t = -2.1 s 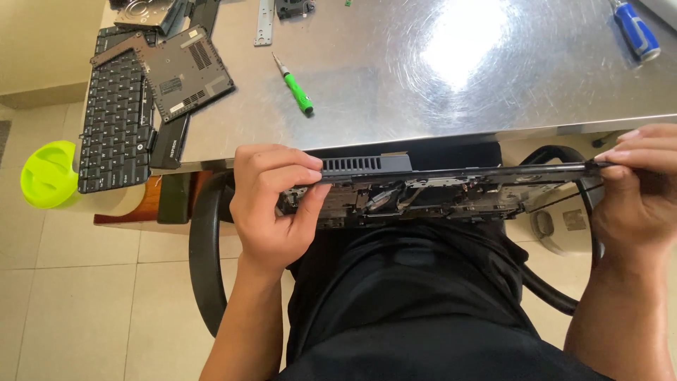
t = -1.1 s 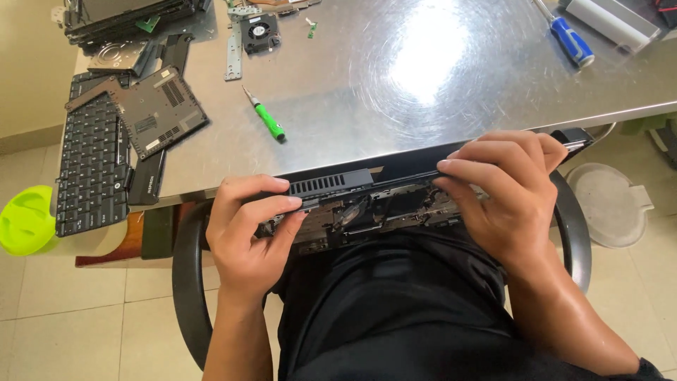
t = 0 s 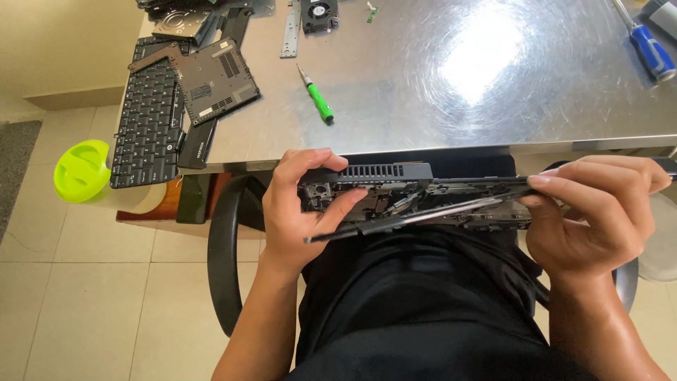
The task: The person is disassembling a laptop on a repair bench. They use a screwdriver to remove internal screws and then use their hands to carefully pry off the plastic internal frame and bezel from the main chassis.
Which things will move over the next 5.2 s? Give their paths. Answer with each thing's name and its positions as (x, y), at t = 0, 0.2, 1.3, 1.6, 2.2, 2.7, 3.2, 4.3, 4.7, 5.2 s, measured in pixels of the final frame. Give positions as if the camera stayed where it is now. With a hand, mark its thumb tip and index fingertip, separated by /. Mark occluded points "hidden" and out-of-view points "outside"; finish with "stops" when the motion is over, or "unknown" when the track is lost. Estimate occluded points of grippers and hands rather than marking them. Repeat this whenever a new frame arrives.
black laptop bottom chassis: (465, 201) (464, 203) (499, 188) (490, 182) (470, 175) (510, 117) (477, 70) outside outside outside
long black plastic trim strip: (476, 203) (467, 185) (463, 146) (454, 142) (462, 118) outside outside hidden hidden hidden
long black speaker module: hidden hidden (538, 154) (531, 153) (524, 133) (622, 19) outside (498, 7) stops
small black speaker module: hidden hidden (376, 182) (374, 179) (377, 145) (419, 44) (408, 15) (402, 35) stops
left hand: (364, 191)/(324, 156) (361, 211)/(322, 158) (316, 151)/(311, 149) (324, 144)/(318, 143) (350, 128)/(338, 118) outside outside (400, 14)/outside (397, 11)/outside (401, 1)/outside
right hand: (524, 190)/(534, 178) (507, 176)/(517, 171) (644, 145)/(663, 117) (625, 132)/(622, 124) (627, 110)/(622, 110) outside outside unknown

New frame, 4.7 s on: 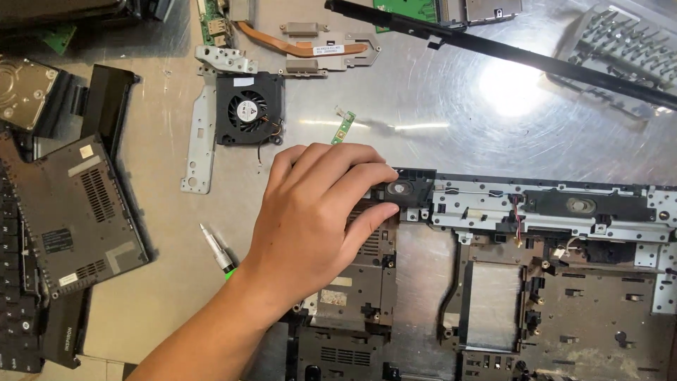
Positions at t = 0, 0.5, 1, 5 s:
long black plastic trim strip: hidden hidden (545, 150) (548, 194)
left hand: (393, 204)/(390, 177) (401, 207)/(374, 152) (341, 164)/(314, 113) (346, 242)/(274, 192)

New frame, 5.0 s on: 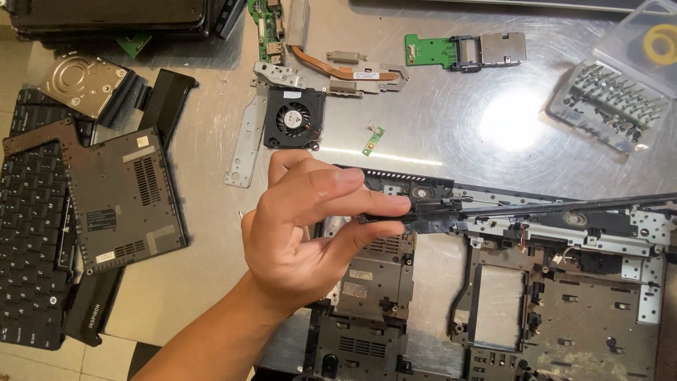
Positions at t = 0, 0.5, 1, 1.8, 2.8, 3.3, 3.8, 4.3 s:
long black plastic trim strip: (550, 206) (554, 187) (575, 200) (607, 219) (629, 189) (526, 166) (543, 172) (545, 176)
gray and white brush: hidden hidden hidden outside (440, 167) (549, 148) (597, 144) outside
left hand: (394, 229)/(351, 181) (392, 194)/(369, 158) (387, 201)/(379, 147) (405, 245)/(405, 200) (394, 155)/(438, 107) (395, 150)/(440, 102) (396, 153)/(444, 104) (401, 155)/(444, 109)

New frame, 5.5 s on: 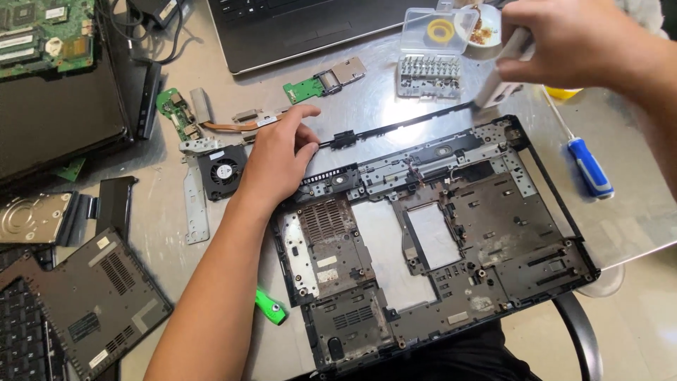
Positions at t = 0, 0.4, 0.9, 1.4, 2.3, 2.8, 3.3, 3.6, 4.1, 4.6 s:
black laptop bottom chassis: (425, 239) (425, 239) (425, 239) (425, 239) (425, 239) (425, 239) (425, 239) (429, 233) (428, 236) (465, 284)
long black plastic trim strip: (407, 122) (404, 122) (390, 129) (410, 123) (425, 127) (428, 133) (435, 196) stops
green-handled screwdriver: (268, 305) (268, 305) (268, 305) (268, 305) (268, 305) (268, 305) (268, 305) (245, 318) (192, 332) (192, 332)
gray and white brush: (505, 70) (426, 68) (390, 107) (515, 67) (608, 132) (653, 163) outside stops
left hand: (312, 146)/(319, 115) (311, 142)/(312, 102) (315, 144)/(316, 105) (313, 143)/(314, 105) (321, 151)/(321, 121) (311, 140)/(310, 142) (296, 294)/(288, 261) (255, 322)/(269, 285) (306, 271)/(277, 238) outside/(251, 322)
right hand: (505, 74)/(501, 42) (426, 65)/(442, 41) (390, 108)/(403, 86) (517, 72)/(535, 43) unknown

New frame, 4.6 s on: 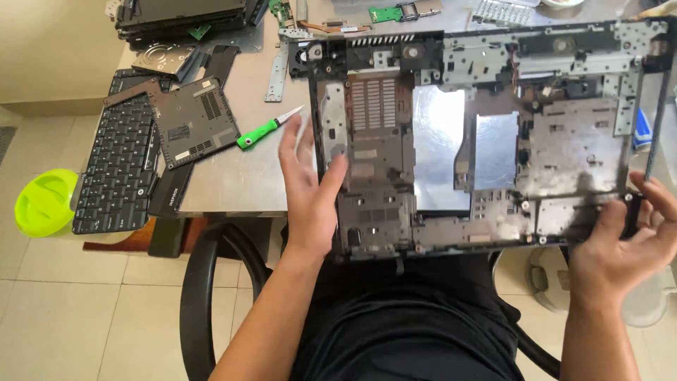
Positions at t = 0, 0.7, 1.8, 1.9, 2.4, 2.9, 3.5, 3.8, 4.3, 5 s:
black laptop bottom chassis: (487, 148) (455, 229) (439, 233) (435, 230) (443, 234) (444, 235) (444, 235) (442, 231) (447, 231) (455, 228)
long black speaker module: (561, 44) (536, 154) (533, 167) (529, 165) (526, 165) (524, 165) (507, 161) (497, 157) (498, 158) (508, 156)
small black speaker module: (410, 52) (394, 166) (401, 174) (401, 176) (383, 173) (384, 170) (376, 163) (369, 160) (370, 163) (377, 157)
left hand: (342, 156)/(308, 119) (310, 244)/(323, 214) (310, 250)/(320, 221) (308, 249)/(316, 220) (309, 247)/(318, 221) (314, 240)/(319, 217) (313, 229)/(320, 211) (310, 222)/(309, 205) (392, 183)/(385, 148) (388, 169)/(392, 145)
right hand: (618, 201)/(642, 188) (493, 203)/(523, 164) (389, 189)/(404, 158) (393, 192)/(406, 160) (441, 192)/(464, 137) (511, 184)/(521, 153) (520, 180)/(532, 147) (557, 173)/(565, 142) (557, 165)/(567, 144) (563, 157)/(582, 139)

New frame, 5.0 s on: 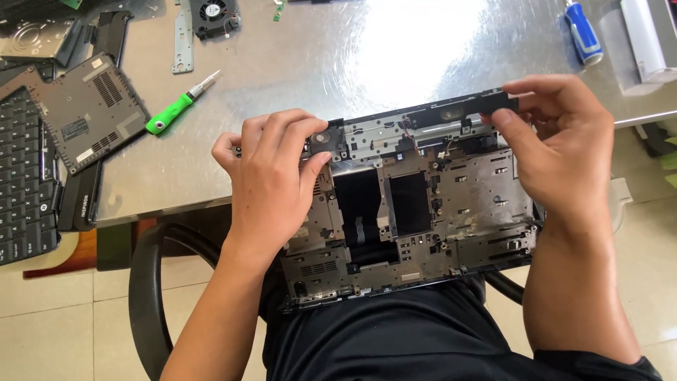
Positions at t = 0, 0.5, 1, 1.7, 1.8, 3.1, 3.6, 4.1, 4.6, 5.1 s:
long black speaker module: (453, 113) (462, 108) (469, 106) (470, 105) (469, 104) (470, 105) (483, 102) (499, 93) (478, 54) (449, 10)
small black speaker module: (322, 139) (334, 134) (335, 143) (339, 146) (339, 146) hidden hidden hidden (323, 78) (297, 53)
left hand: (325, 154)/(321, 128) (333, 148)/(339, 125) (343, 159)/(338, 135) (343, 159)/(340, 140) (339, 160)/(345, 136) (354, 133)/(360, 133) (377, 131)/(378, 129) (383, 120)/(384, 126) (359, 79)/(350, 39) (317, 66)/(303, 38)
right hand: (493, 112)/(508, 90) (508, 96)/(514, 77) (515, 97)/(519, 78) (516, 94)/(519, 76) (515, 94)/(518, 75) (516, 95)/(519, 76) (531, 93)/(533, 73) (545, 86)/(554, 67) (530, 52)/(542, 32) (494, 12)/outside

